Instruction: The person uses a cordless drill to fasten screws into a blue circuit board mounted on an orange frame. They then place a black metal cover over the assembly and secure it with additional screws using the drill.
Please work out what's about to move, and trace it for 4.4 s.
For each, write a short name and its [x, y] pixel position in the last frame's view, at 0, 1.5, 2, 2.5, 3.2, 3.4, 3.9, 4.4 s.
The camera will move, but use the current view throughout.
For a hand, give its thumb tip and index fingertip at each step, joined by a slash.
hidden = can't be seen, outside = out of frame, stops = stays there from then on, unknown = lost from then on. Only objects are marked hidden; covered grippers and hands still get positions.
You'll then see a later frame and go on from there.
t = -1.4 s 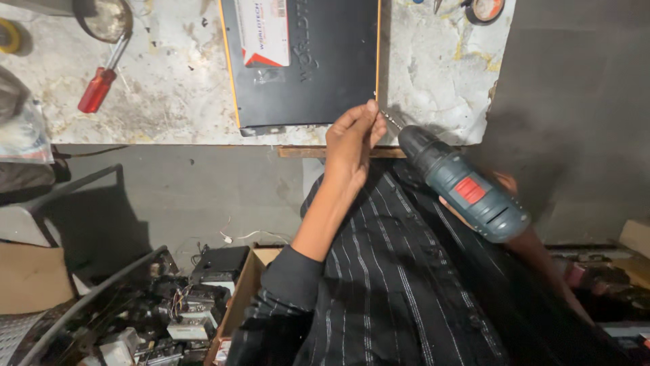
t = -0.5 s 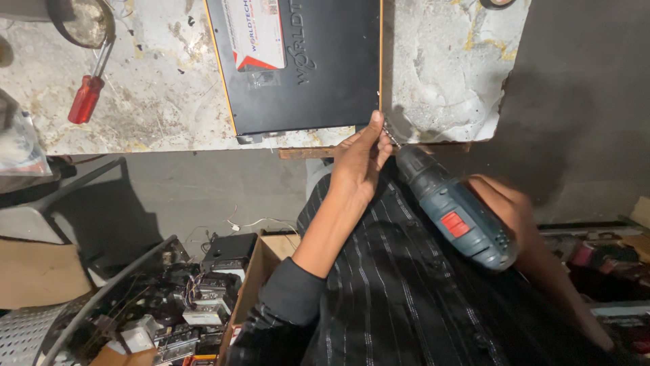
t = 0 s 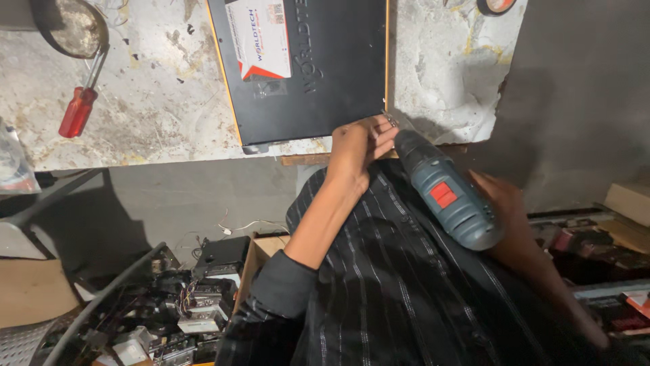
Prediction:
teal and black cordless drill: [445, 192] [480, 128] [496, 123] [490, 122] [495, 130] [489, 119] [487, 88] [454, 66]
small metal screw: [385, 114] [394, 105] [394, 106] [394, 108] [399, 109] [395, 109] [400, 102] [386, 90]
left hand: [374, 123]/[386, 120] [290, 80]/[252, 52] [434, 120]/[427, 53] [313, 63]/[228, 29] [311, 64]/[228, 31] [311, 64]/[228, 31] [309, 58]/[225, 26] [298, 43]/[218, 12]
right hand: [457, 207]/[462, 186] [473, 176]/[480, 142] [489, 170]/[484, 133] [485, 170]/[487, 137] [486, 175]/[492, 153] [487, 165]/[486, 141] [505, 132]/[499, 107] [482, 104]/[474, 75]

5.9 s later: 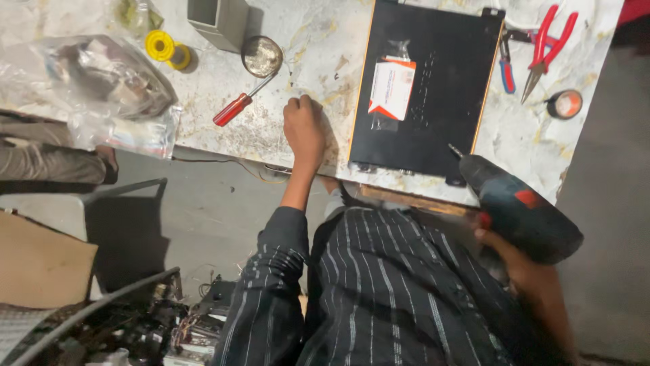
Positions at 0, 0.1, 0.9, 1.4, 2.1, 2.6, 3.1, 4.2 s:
teal and black cordless drill: [518, 207] [505, 216] [433, 223] [434, 233] [419, 226] [419, 213] [423, 183] [428, 130]
small metal screw: hidden hidden [370, 168] [371, 174] [375, 167] [366, 158] [365, 153] [363, 141]
left hand: [316, 108]/[310, 106] [315, 112]/[312, 106] [362, 161]/[369, 162] [363, 168]/[371, 171] [367, 166]/[377, 167] [368, 177]/[381, 166] [367, 170]/[359, 180] [382, 154]/[365, 169]
right hand: [479, 233]/[478, 220] [468, 241]/[468, 228] [422, 246]/[432, 228] [421, 253]/[431, 242] [421, 240]/[424, 210] [422, 235]/[426, 213] [429, 218]/[438, 199] [435, 169]/[437, 142]

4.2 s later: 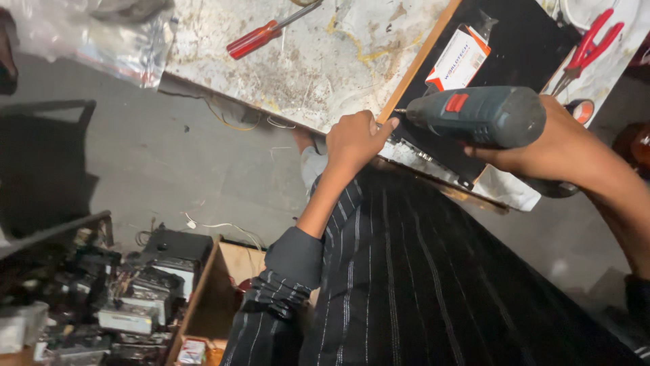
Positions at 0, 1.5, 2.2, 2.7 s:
teal and black cordless drill: [472, 114] [476, 114] [468, 111] [438, 128]
left hand: [399, 126]/[374, 137] [408, 119]/[386, 127] [404, 120]/[383, 132] [386, 131]/[364, 149]
right hand: [471, 156]/[475, 128] [500, 140]/[516, 126] [501, 141]/[506, 120] [470, 149]/[472, 131]

